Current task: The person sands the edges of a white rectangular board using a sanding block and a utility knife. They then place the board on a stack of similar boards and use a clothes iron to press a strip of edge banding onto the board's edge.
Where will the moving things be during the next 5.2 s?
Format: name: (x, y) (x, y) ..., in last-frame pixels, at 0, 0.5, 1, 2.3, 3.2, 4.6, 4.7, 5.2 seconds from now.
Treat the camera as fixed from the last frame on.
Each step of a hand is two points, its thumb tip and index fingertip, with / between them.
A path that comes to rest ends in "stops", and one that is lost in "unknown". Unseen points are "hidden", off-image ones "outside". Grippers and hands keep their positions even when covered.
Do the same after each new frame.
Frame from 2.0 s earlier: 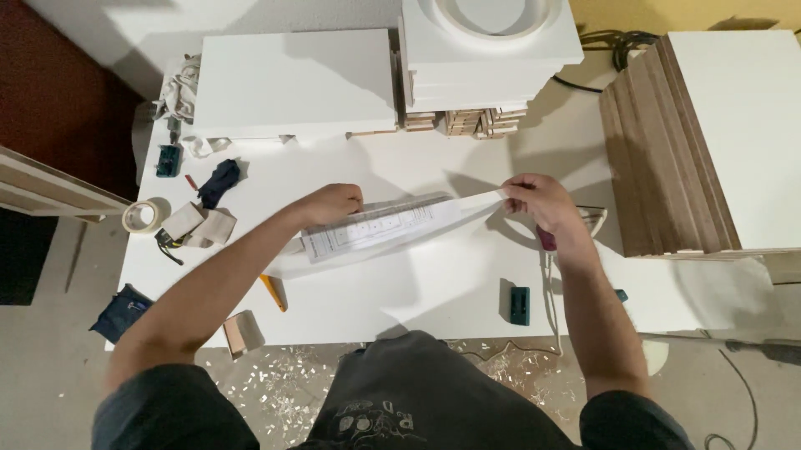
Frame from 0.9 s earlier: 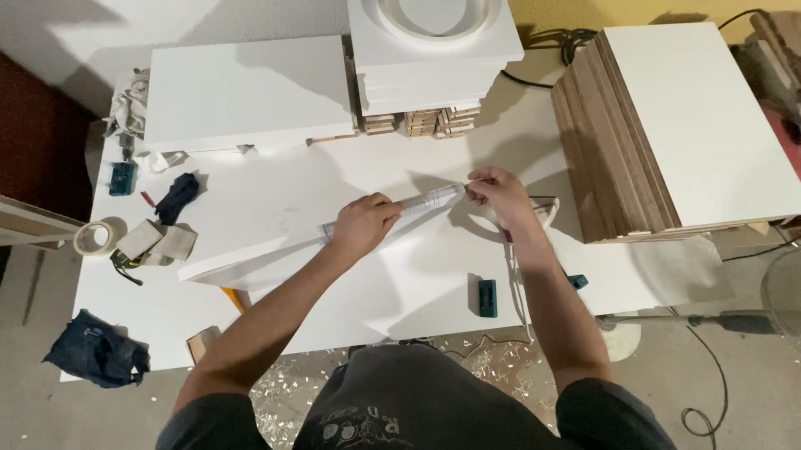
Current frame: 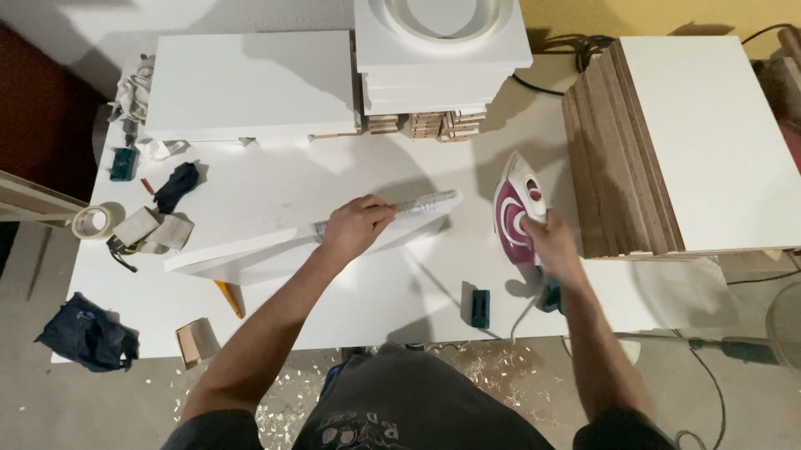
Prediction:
purple and white clothes iron: (518, 212) (488, 192) (471, 191) (448, 199) (371, 217) (394, 211) (374, 215) (418, 202)
printed sheet of paper: (403, 210) (404, 212) (403, 214) (355, 230) stops
left hand: (392, 216)/(389, 219) (394, 216)/(392, 217) (398, 216)/(398, 213) (295, 243)/(299, 241) stops
right hand: (521, 219)/(528, 225) (472, 175)/(502, 172) (453, 178)/(479, 169) (427, 192)/(458, 179) (346, 208)/(379, 194) (369, 204)/(401, 189) (348, 207)/(382, 192) (393, 199)/(425, 183)

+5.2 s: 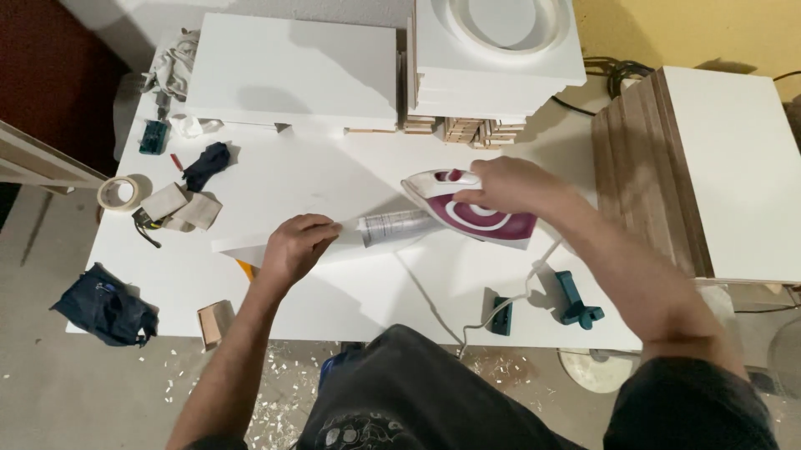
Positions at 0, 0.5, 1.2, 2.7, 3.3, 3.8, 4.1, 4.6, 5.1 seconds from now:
purple and white clothes iron: (472, 207) (505, 206) (442, 217) (238, 241) (258, 238) (245, 238) (247, 241) (260, 238) (231, 245)
printed sheet of paper: (400, 226) (400, 226) (385, 230) (233, 252) (244, 250) (236, 250) (233, 250) (242, 249) (233, 260)
left hand: (337, 233)/(342, 232) (334, 234)/(340, 231) (376, 240)/(369, 246) (237, 263)/(231, 263) (238, 262)/(234, 263) (237, 261)/(233, 262) (235, 261)/(232, 260) (234, 261)/(233, 260) (248, 264)/(253, 262)
right hand: (453, 202)/(481, 189) (487, 191)/(514, 185) (419, 202)/(449, 193) (207, 233)/(259, 217) (228, 231)/(275, 216) (213, 236)/(265, 218) (216, 234)/(266, 217) (230, 232)/(279, 216) (200, 241)/(245, 223)

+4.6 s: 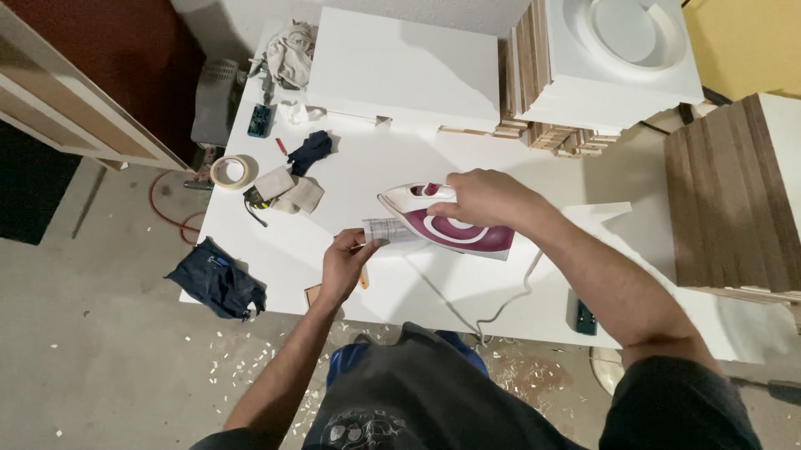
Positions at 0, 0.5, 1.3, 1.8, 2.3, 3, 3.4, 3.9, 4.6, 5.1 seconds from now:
purple and white clothes iron: (447, 220) (418, 224) (493, 221) (541, 217) (624, 208) (640, 207) (605, 206) (527, 212) (438, 218) (401, 221)
printed sheet of paper: (389, 231) (378, 242) (423, 234) (461, 230) (537, 223) (557, 222) (531, 222) (459, 225) (389, 234) (367, 240)
left hand: (380, 243)/(373, 242) (390, 246)/(390, 246) (425, 239)/(420, 240) (465, 238)/(458, 238) (538, 228)/(528, 229) (562, 226)/(550, 227) (534, 225)/(525, 227) (465, 231)/(460, 235) (394, 240)/(392, 244) (378, 244)/(372, 243)
right hand: (428, 212)/(458, 201) (399, 218)/(425, 206) (478, 211)/(501, 202) (528, 209)/(547, 198) (616, 201)/(629, 191) (633, 200)/(642, 186) (596, 200)/(609, 188) (514, 202)/(534, 192) (423, 209)/(452, 200) (387, 216)/(416, 202)

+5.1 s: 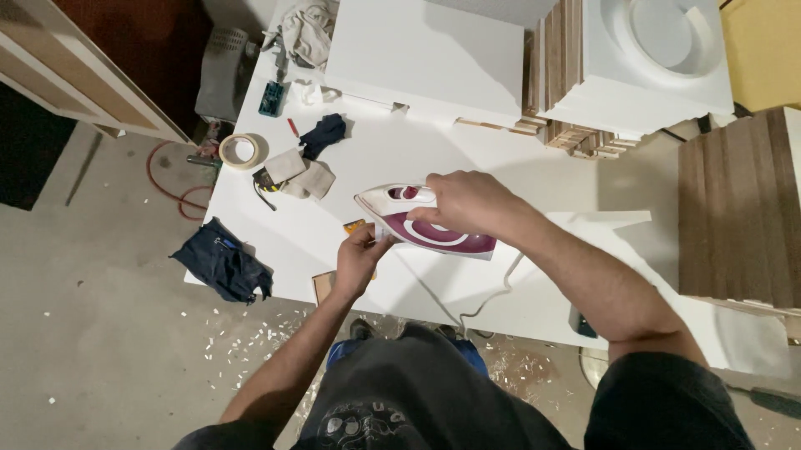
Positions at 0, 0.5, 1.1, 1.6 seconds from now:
purple and white clothes iron: (425, 220) (427, 224) (428, 222) (548, 222)
printed sheet of paper: (383, 234) (384, 234) (382, 236) (427, 231)
left hand: (394, 238)/(387, 237) (393, 240)/(386, 239) (395, 237)/(388, 238) (372, 234)/(369, 237)
right hand: (413, 215)/(441, 200) (411, 220)/(439, 203) (410, 218)/(439, 202) (565, 218)/(570, 197)

